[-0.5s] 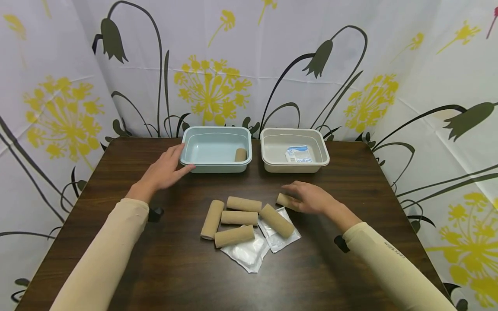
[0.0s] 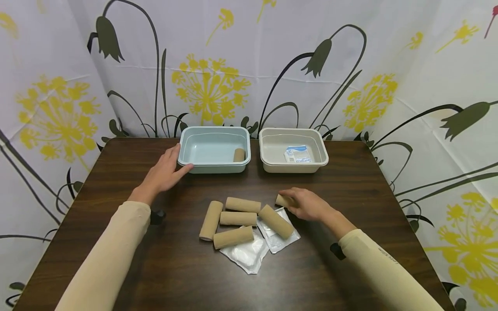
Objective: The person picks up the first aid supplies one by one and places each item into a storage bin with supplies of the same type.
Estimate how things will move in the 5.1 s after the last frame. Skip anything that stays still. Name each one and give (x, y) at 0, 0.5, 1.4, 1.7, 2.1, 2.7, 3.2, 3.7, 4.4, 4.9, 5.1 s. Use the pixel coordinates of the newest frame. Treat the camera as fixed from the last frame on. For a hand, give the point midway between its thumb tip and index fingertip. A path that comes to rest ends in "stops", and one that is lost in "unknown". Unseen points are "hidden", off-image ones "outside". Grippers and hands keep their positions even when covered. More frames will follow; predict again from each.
short tan bandage roll: (286, 202) (273, 183) (242, 144) (218, 150) stops
tan bandage roll: (276, 222) (276, 222) (276, 222) (276, 222) (276, 222) (276, 222) (275, 220) (275, 220) (277, 212) (265, 182) (256, 170)
right hand: (274, 199) (261, 180) (235, 140) (234, 144) (237, 158) (264, 206) (265, 218) (267, 220) (268, 211) (258, 182) (250, 169)

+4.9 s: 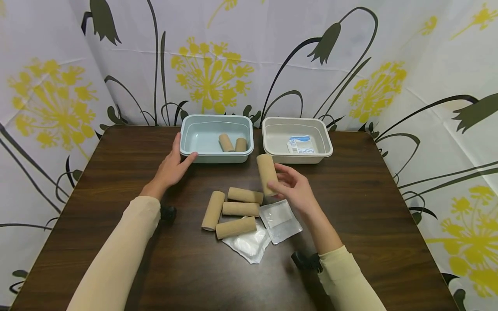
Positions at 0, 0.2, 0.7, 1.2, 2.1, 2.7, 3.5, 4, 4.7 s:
tan bandage roll: (268, 175) (259, 162) (240, 142) (237, 135) (204, 139) stops
right hand: (261, 174) (252, 161) (233, 141) (229, 134) (222, 144) (253, 172) (241, 193) (239, 193) (244, 187)

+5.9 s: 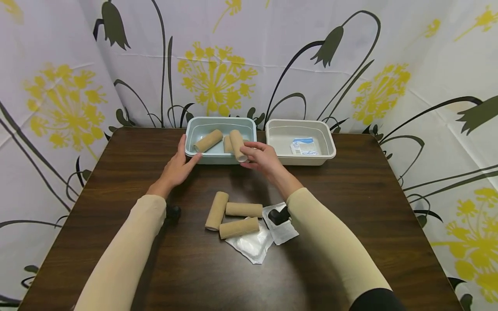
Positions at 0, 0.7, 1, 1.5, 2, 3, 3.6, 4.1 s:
tan bandage roll: (238, 146) (228, 140) (202, 145) stops
tan bandage roll: (239, 228) (239, 228) (239, 228) (239, 228) (239, 228) (238, 228) (238, 228) (236, 215)
right hand: (232, 146) (225, 139) (226, 141) (226, 152) (209, 178) (232, 227) (233, 226) (230, 215)

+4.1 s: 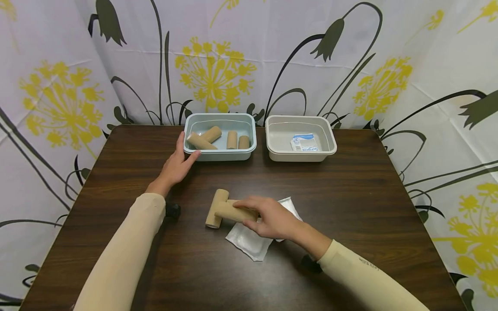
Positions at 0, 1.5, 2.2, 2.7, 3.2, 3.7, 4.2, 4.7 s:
tan bandage roll: (236, 213) (244, 132) (221, 137) stops
right hand: (230, 213) (236, 132) (231, 144) (241, 174) (235, 199) (235, 204) stops

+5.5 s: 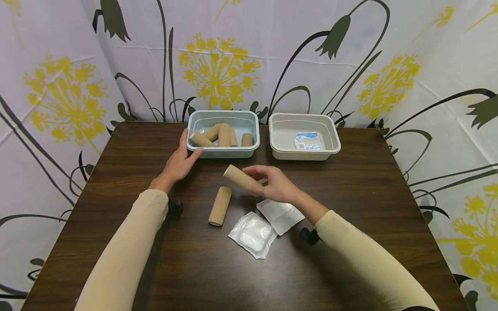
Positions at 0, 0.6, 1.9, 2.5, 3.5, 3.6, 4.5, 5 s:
tan bandage roll: (243, 180) (250, 137) (227, 122) stops
tan bandage roll: (220, 206) (220, 206) (220, 206) (220, 206) (222, 204) (225, 185) (239, 170) (222, 166)
right hand: (236, 180) (243, 137) (235, 139) (217, 190) (220, 196) (224, 183) (235, 173) (222, 168)

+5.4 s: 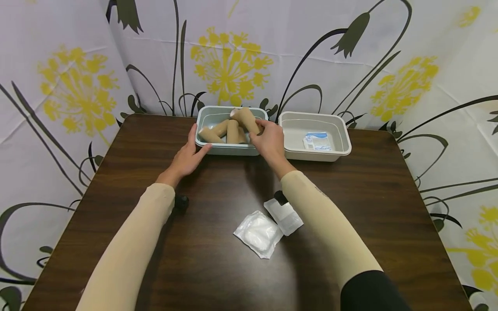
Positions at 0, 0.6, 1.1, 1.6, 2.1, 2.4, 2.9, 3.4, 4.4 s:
tan bandage roll: (251, 122) (247, 119) (242, 124) (241, 129) (237, 132) (232, 138) (235, 139) (240, 140) (240, 140)
right hand: (244, 127) (242, 131) (239, 135) (238, 138) (234, 137) (233, 142) (236, 138) (271, 167) (276, 222)

